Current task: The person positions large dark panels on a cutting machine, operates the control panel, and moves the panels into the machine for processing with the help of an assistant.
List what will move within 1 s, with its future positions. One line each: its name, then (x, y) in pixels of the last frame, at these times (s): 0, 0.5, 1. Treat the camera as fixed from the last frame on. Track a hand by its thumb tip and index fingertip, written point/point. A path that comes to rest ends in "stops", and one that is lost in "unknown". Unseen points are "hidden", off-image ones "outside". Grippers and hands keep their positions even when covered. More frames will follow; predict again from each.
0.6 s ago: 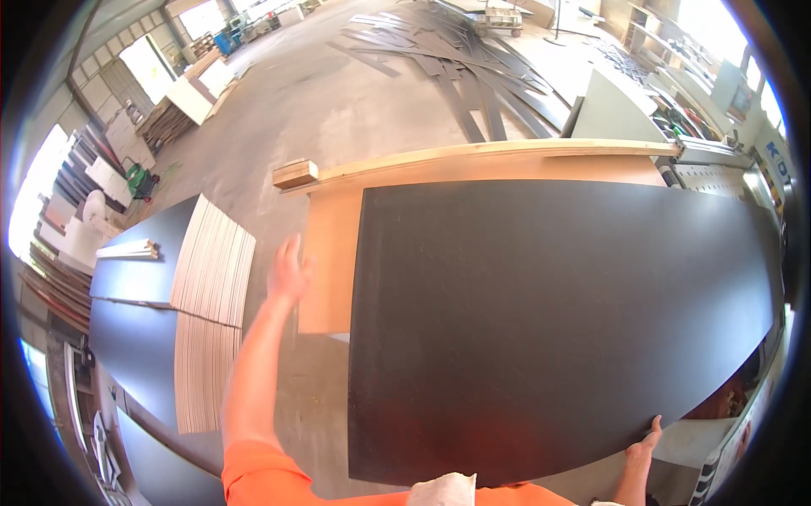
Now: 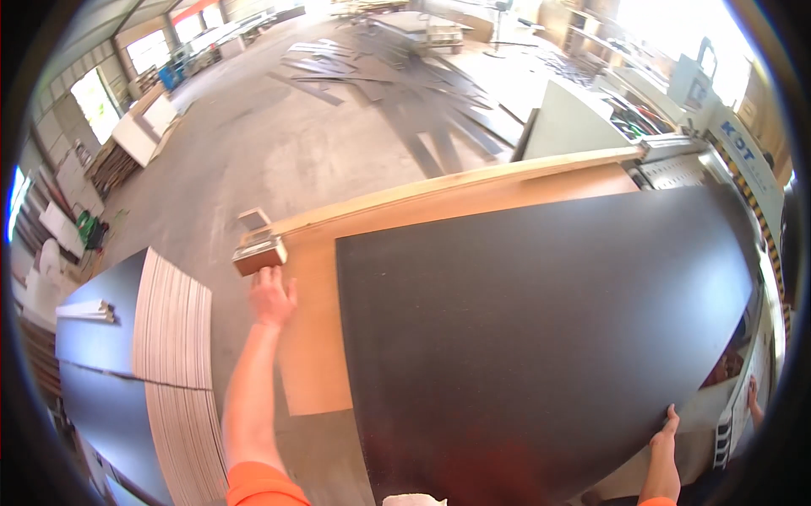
left hand: (286, 271)/(273, 256) (289, 283)/(274, 271) (357, 463)/(370, 463)
right hand: (673, 404)/(657, 406) (679, 389)/(665, 389) (674, 365)/(658, 367)

